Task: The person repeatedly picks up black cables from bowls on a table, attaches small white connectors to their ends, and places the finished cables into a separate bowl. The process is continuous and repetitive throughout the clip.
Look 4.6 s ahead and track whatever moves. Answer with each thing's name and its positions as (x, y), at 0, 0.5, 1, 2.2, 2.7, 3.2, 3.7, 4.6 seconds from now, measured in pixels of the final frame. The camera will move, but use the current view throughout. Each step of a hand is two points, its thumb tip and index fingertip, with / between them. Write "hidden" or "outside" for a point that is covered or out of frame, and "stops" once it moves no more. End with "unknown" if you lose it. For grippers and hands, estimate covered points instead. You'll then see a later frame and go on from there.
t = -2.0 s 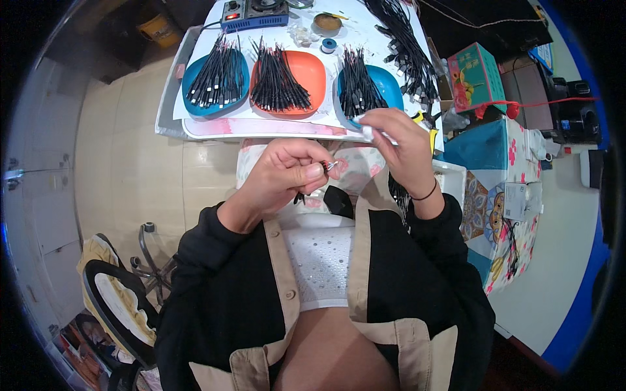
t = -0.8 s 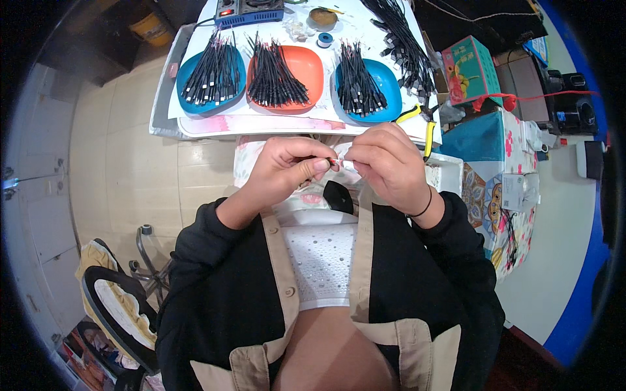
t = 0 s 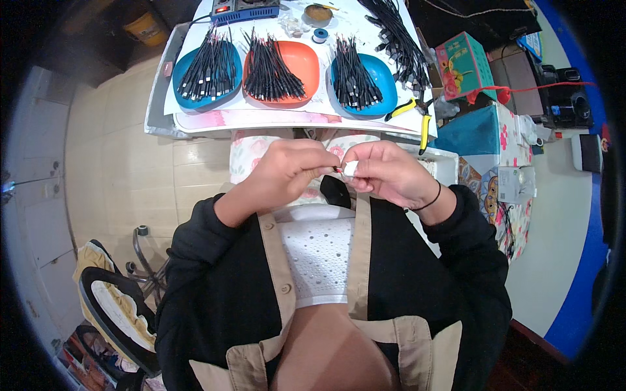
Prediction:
black multi-head cable bundle: (335, 170) (328, 166) (332, 156) (249, 122) (251, 120) (260, 122) (220, 132) (232, 123)
left hand: (328, 169)/(334, 160) (320, 167)/(334, 159) (327, 161)/(340, 152) (309, 14)/(311, 12) (309, 14)/(310, 13) outside outside outside
right hand: (351, 168)/(342, 171) (344, 162)/(343, 151) (350, 157)/(346, 145) (339, 146)/(330, 139) (337, 145)/(330, 138) (340, 144)/(333, 139) (335, 145)/(327, 139) (339, 148)/(330, 139)

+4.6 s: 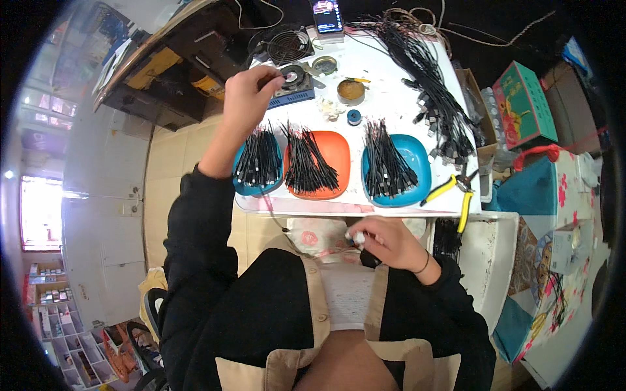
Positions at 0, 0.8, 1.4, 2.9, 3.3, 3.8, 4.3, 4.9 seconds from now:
black multi-head cable bundle: (273, 215) (509, 290) (449, 253) hidden hidden hidden hidden hidden
short black cable: hidden hidden hidden (267, 125) (269, 147) (308, 215) (309, 216) (310, 227)
short black cable: hidden hidden hidden (323, 131) (309, 159) (318, 204) (315, 218) (330, 231)
left hand: (281, 79)/(277, 76) (364, 223)/(372, 214) (255, 149)/(251, 149) (264, 116)/(266, 113) (269, 151)/(271, 144) (302, 200)/(303, 193) (303, 198)/(302, 194) (314, 201)/(318, 189)
right hand: (363, 241)/(355, 232) (517, 305)/(512, 300) (448, 258)/(453, 266) (325, 137)/(328, 137) (312, 178)/(309, 166) (328, 213)/(320, 198) stops

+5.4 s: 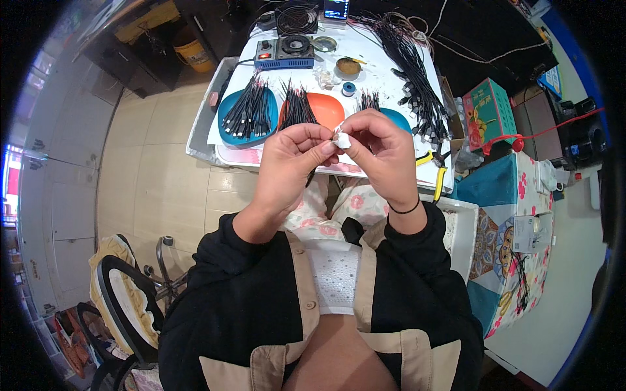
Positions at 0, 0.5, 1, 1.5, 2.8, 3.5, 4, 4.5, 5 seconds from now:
short black cable: (313, 172) (311, 192) (335, 154) (341, 153) (331, 148) (340, 160) (346, 145) (353, 156) (359, 158)
short black cable: hidden hidden hidden hidden (373, 106) (355, 163) hidden hidden hidden
left hand: (331, 143)/(334, 136) (329, 154)/(339, 147) (333, 156)/(339, 148) (341, 156)/(347, 154) (331, 151)/(337, 150) (347, 128)/(354, 119) (345, 147)/(353, 139) (349, 158)/(360, 160) (358, 163)/(365, 166)
right hand: (341, 141)/(343, 131) (342, 144)/(340, 138) (345, 148)/(342, 141) (360, 144)/(356, 123) (377, 108)/(383, 111) (364, 143)/(370, 136) (369, 145)/(372, 135) (368, 146)/(363, 139) (393, 131)/(387, 124)

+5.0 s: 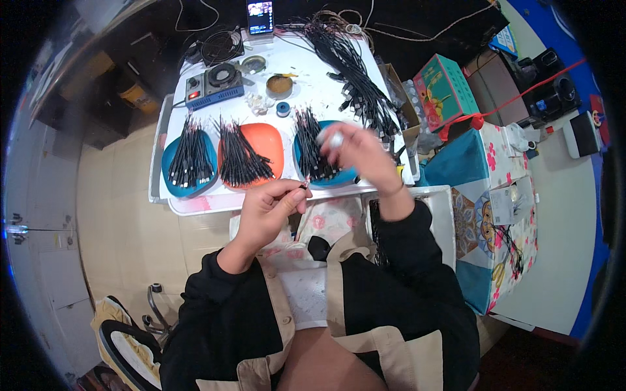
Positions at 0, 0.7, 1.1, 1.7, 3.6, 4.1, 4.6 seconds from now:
short black cable: (301, 188) (281, 200) (309, 149) (269, 250) (307, 244) (313, 248) (308, 238)
long black USB cable: hidden (375, 65) (324, 164) (273, 215) hidden hidden hidden
left hand: (301, 194)/(309, 194) (284, 168)/(295, 173) (301, 120)/(317, 125) (273, 255)/(286, 252) (303, 247)/(315, 242) (309, 254)/(319, 252) (306, 243)/(314, 241)
right hand: (334, 147)/(327, 140) (386, 75)/(393, 78) (347, 206)/(353, 201) (307, 204)/(297, 179) (326, 244)/(321, 227) (320, 241)/(310, 223) (311, 241)/(319, 235)

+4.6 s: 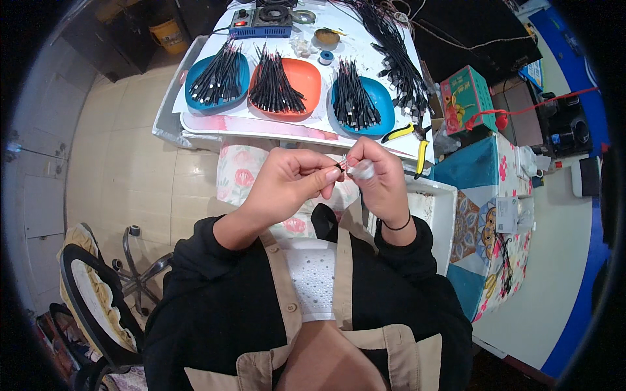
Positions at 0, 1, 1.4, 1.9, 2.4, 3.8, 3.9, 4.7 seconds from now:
short black cable: (338, 167) (337, 189) (336, 181) (338, 189) (327, 204) (324, 213) stops
left hand: (335, 172)/(342, 175) (332, 191)/(336, 202) (322, 189)/(333, 176) (327, 192)/(331, 187) (322, 205)/(328, 207) (315, 216)/(322, 208) (316, 215)/(323, 208) (313, 208)/(328, 206)
right hand: (346, 165)/(350, 168) (357, 190)/(356, 178) (353, 183)/(348, 176) (351, 190)/(351, 184) (347, 206)/(340, 196) (352, 211)/(352, 195) (349, 214)/(350, 201) (342, 207)/(341, 198)

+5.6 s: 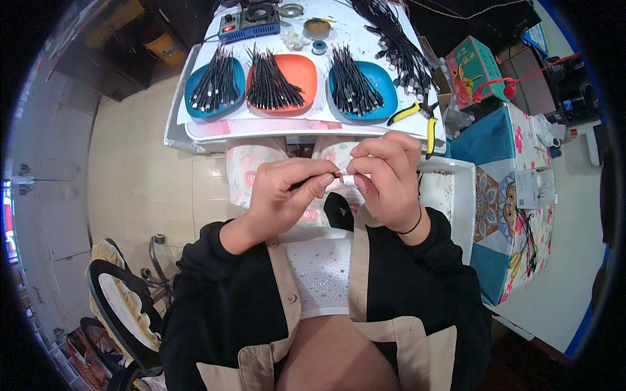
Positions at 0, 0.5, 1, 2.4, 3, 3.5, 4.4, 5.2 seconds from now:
short black cable: (328, 176) (316, 43) (315, 27) (246, 17) (247, 18) (253, 11) (446, 142) (405, 187)
long black USB cable: hidden (273, 101) (240, 118) (211, 136) (187, 129) (194, 126) hidden hidden
left hand: (328, 182)/(334, 171) (314, 48)/(316, 41) (314, 26)/(315, 25) (244, 16)/(243, 14) (244, 20)/(243, 17) (251, 12)/(249, 9) (427, 166)/(444, 119) (306, 152)/(311, 149)
right hand: (353, 176)/(354, 166) (374, 118)/(377, 106) (381, 114)/(385, 107) (383, 115)/(386, 108) (383, 114)/(387, 108) (386, 113)/(390, 108) (411, 164)/(398, 153) (398, 193)/(398, 200)

